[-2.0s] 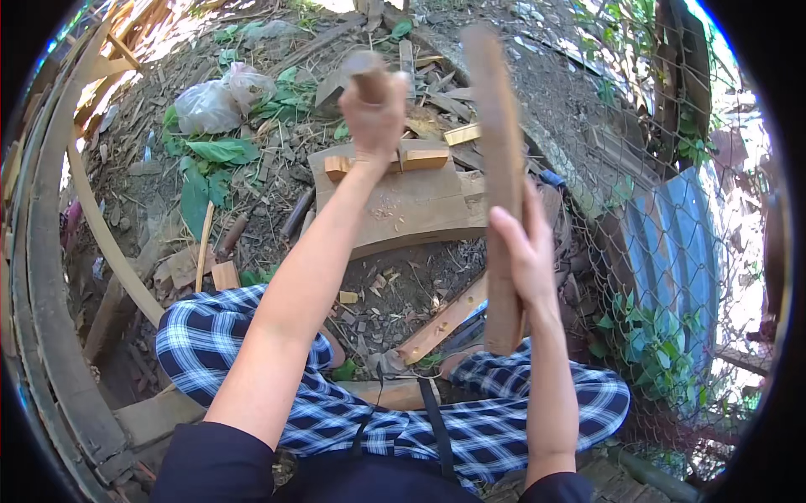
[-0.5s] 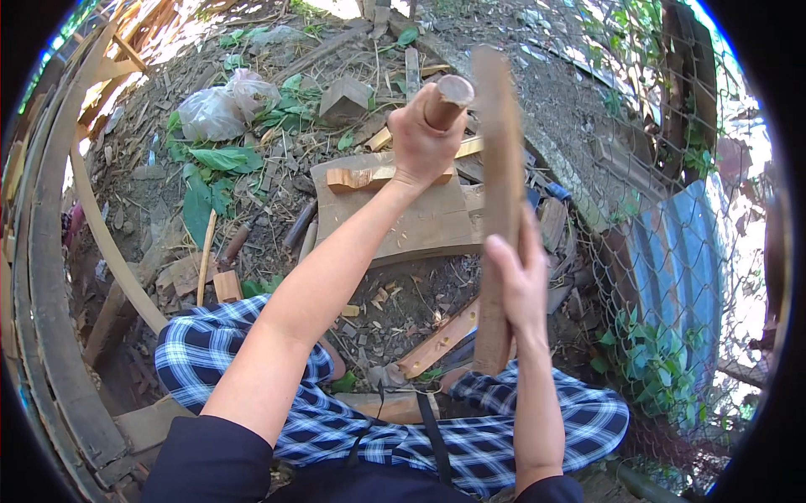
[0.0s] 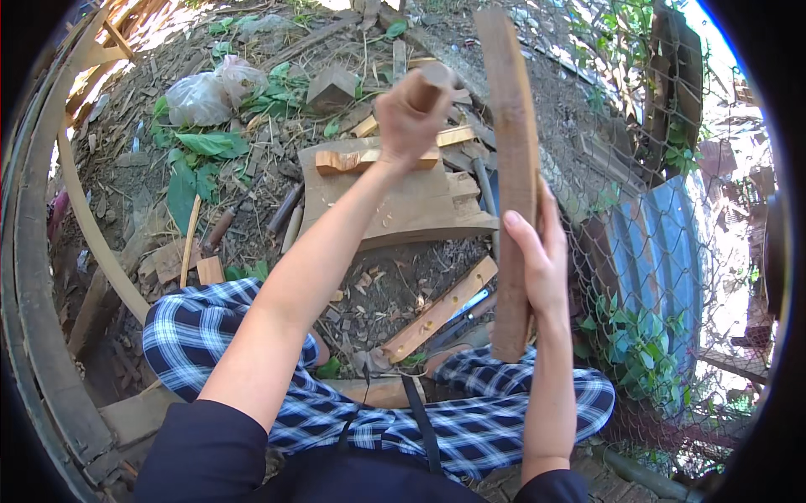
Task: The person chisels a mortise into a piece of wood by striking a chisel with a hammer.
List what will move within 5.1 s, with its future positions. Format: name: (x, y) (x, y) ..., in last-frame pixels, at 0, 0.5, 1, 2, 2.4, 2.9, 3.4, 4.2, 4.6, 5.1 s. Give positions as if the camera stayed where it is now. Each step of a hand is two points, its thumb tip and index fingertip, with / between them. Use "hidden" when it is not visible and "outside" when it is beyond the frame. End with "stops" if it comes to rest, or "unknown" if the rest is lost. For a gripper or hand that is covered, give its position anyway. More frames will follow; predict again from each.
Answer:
wooden-handled chisel: (421, 101) (309, 139) (384, 141) (368, 71) (391, 78) (409, 98) (347, 98) (360, 86) (444, 122) (430, 109)
long curved wooden beam with slot: (516, 182) (430, 211) (432, 210) (437, 214) (435, 206) (492, 147) (439, 205) (431, 202) (515, 176) (519, 176)
small notched wood workpiece: (374, 158) (357, 162) (387, 162) (376, 153) stops
left hand: (451, 90)/(443, 93) (278, 106)/(279, 120) (386, 159)/(373, 148) (397, 46)/(394, 50) (422, 63)/(417, 69) (438, 89)/(428, 87) (355, 66)/(353, 74) (386, 63)/(377, 75) (463, 119)/(451, 110) (446, 100)/(438, 95)
right hand: (505, 218)/(527, 175) (426, 239)/(454, 199) (426, 241)/(454, 204) (437, 237)/(448, 208) (434, 235)/(447, 209) (494, 201)/(525, 126) (433, 234)/(461, 195) (424, 237)/(452, 197) (506, 200)/(530, 165) (497, 215)/(526, 166)

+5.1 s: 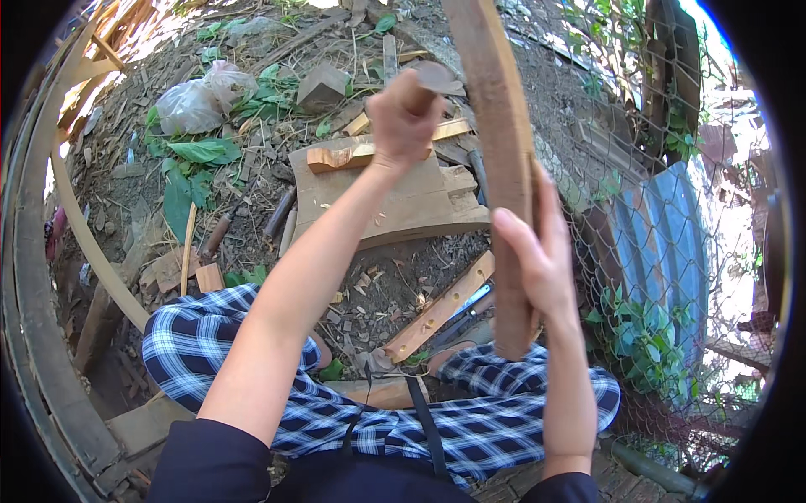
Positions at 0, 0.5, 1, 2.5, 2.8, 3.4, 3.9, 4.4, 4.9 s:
wooden-handled chisel: (416, 103) (340, 107) (321, 108) (343, 88) (341, 78) (348, 74) (398, 82) (396, 92) (335, 89)
long curved wooden beam with slot: (511, 170) (425, 203) (425, 204) (424, 200) (416, 202) (422, 199) (434, 199) (496, 150) (435, 205)
left hand: (432, 94)/(424, 88) (359, 77)/(346, 85) (308, 64)/(306, 79) (376, 97)/(361, 95) (361, 28)/(348, 55) (363, 38)/(360, 58) (417, 62)/(405, 65) (418, 79)/(409, 75) (350, 57)/(349, 76)
right hand: (490, 212)/(519, 158) (423, 240)/(450, 192) (419, 235)/(447, 191) (415, 237)/(445, 190) (410, 236)/(440, 194) (414, 234)/(443, 195) (426, 227)/(453, 188) (496, 205)/(525, 132) (431, 238)/(459, 194)

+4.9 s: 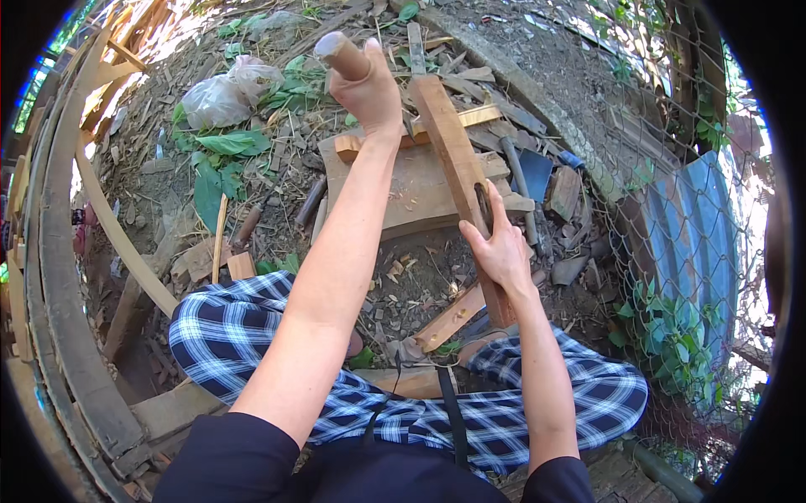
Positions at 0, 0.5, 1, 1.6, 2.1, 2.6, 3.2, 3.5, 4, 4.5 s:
wooden-handled chisel: (361, 75) (387, 38) (384, 44) (382, 50) (426, 59) (458, 77) (374, 79) (366, 91) (472, 109) (312, 106)
long curved wooden beam with slot: (467, 191) (463, 193) (464, 192) (465, 192) (468, 192) (534, 124) (464, 184) stops
left hand: (374, 43)/(374, 62) outside/(406, 19) (405, 9)/(394, 27) (398, 7)/(393, 31) (467, 44)/(439, 45) (478, 68)/(456, 68) (391, 45)/(378, 59) (362, 48)/(354, 69) (503, 97)/(489, 98) (275, 62)/(279, 81)
right hand: (463, 224)/(491, 180) (459, 224)/(487, 179) (460, 227)/(489, 181) (461, 230)/(489, 184) (466, 226)/(491, 185) (542, 166)/(574, 94) (455, 217)/(486, 174) stops

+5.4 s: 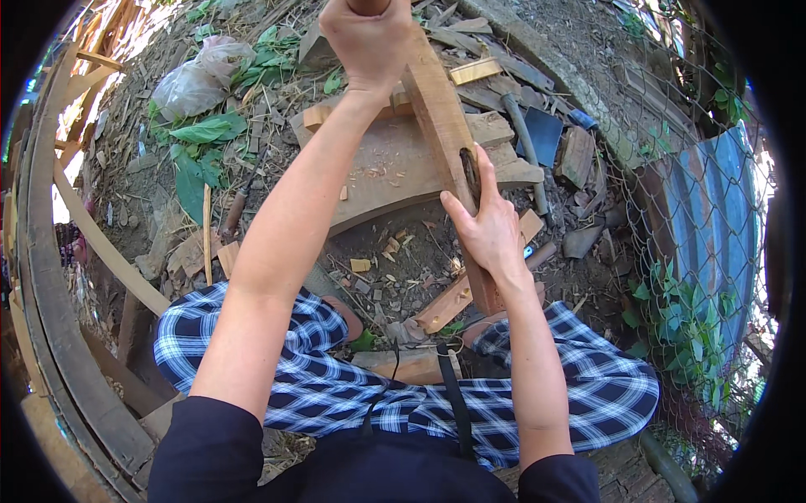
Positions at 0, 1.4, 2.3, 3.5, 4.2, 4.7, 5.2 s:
wooden-handled chisel: (370, 15) (322, 44) (333, 29) (419, 21) (315, 51) (315, 55) (286, 68)
long curved wooden beam with slot: (453, 157) (465, 164) (455, 167) (554, 117) (444, 160) stops
small notched wood workpiece: (385, 107) (385, 107) (385, 107) (385, 107) (385, 107) (383, 110) (362, 101)
left hand: outside/(387, 3) (323, 1)/(320, 19) outside/(333, 6) (450, 7)/(434, 10) outside/(317, 23) (308, 1)/(320, 24) (251, 28)/(256, 46)
right hand: (447, 198)/(483, 144) (457, 196)/(491, 143) (448, 202)/(480, 150) (524, 177)/(565, 81) (439, 205)/(475, 144) (437, 193)/(473, 137) (436, 195)/(473, 141)

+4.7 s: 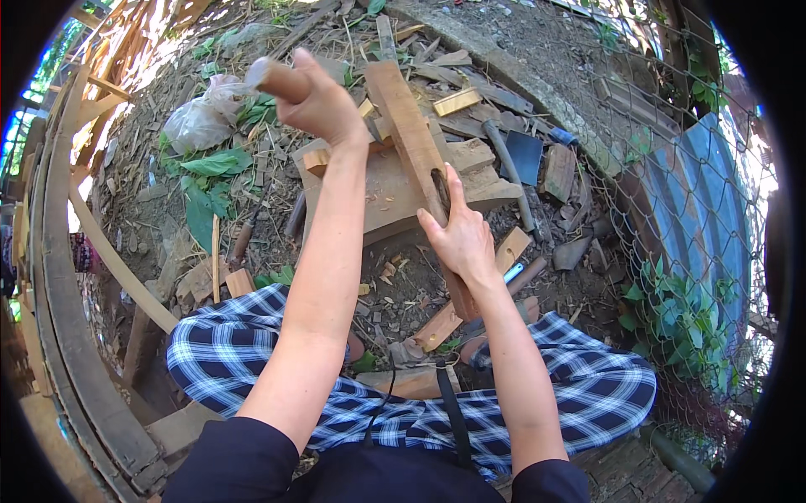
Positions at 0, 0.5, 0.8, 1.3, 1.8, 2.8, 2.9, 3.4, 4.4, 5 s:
wooden-handled chisel: (312, 98) (287, 109) (298, 101) (328, 67) (399, 62) (326, 85) (346, 81) (293, 84) (357, 122) (323, 78)
long curved wooden beam with slot: (426, 180) (423, 184) (427, 182) (428, 181) (521, 124) (437, 182) (435, 174) (435, 176) (436, 186) (433, 184)
small notched wood workpiece: (373, 145) (355, 138) (356, 142) (369, 140) (369, 140) (343, 153) (352, 150) (354, 135) (374, 139) (352, 146)
left hand: (304, 51)/(316, 71) (256, 72)/(261, 88) (260, 53)/(269, 76) (332, 27)/(335, 49) (419, 41)/(405, 43) (328, 43)/(331, 59) (363, 42)/(361, 53) (261, 35)/(269, 57) (367, 131)/(361, 118) (320, 28)/(322, 52)
right hand: (424, 217)/(454, 163) (423, 219)/(454, 167) (423, 215)/(454, 166) (421, 214)/(451, 166) (507, 160)/(535, 99) (427, 217)/(456, 165) (427, 207)/(456, 157) (430, 207)/(460, 158) (428, 216)/(458, 164) (429, 218)/(458, 169)

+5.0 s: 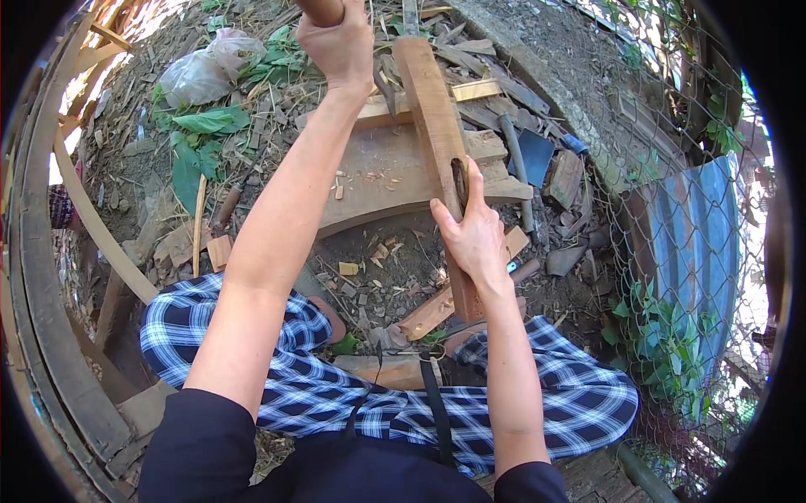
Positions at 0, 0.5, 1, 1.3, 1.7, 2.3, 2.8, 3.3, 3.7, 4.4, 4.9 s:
wooden-handled chisel: (346, 38) (389, 31) (377, 31) (369, 26) (339, 47) (313, 62) (335, 46) (343, 42) (349, 37) (372, 23) (386, 26)
long curved wooden beam with slot: (446, 170) (459, 175) (514, 121) (462, 175) (447, 177) (446, 177) (448, 177) (447, 177) (446, 177) (689, 140) (619, 105)
left hand: outside/(350, 11) (424, 2)/(410, 14) (410, 15)/(396, 14) (397, 4)/(389, 23) outside/(344, 14) (297, 14)/(295, 25) outside/(332, 10) outside/(351, 14) outside/(359, 11) outside/(391, 13) (414, 3)/(401, 10)
right hand: (436, 205)/(474, 158) (449, 197)/(483, 151) (504, 173)/(542, 88) (455, 204)/(493, 151) (441, 214)/(478, 160) (439, 215)/(476, 164) (440, 215)/(478, 164) (438, 217)/(475, 167) (437, 218)/(474, 169) (578, 160)/(634, 78) (567, 1)/outside

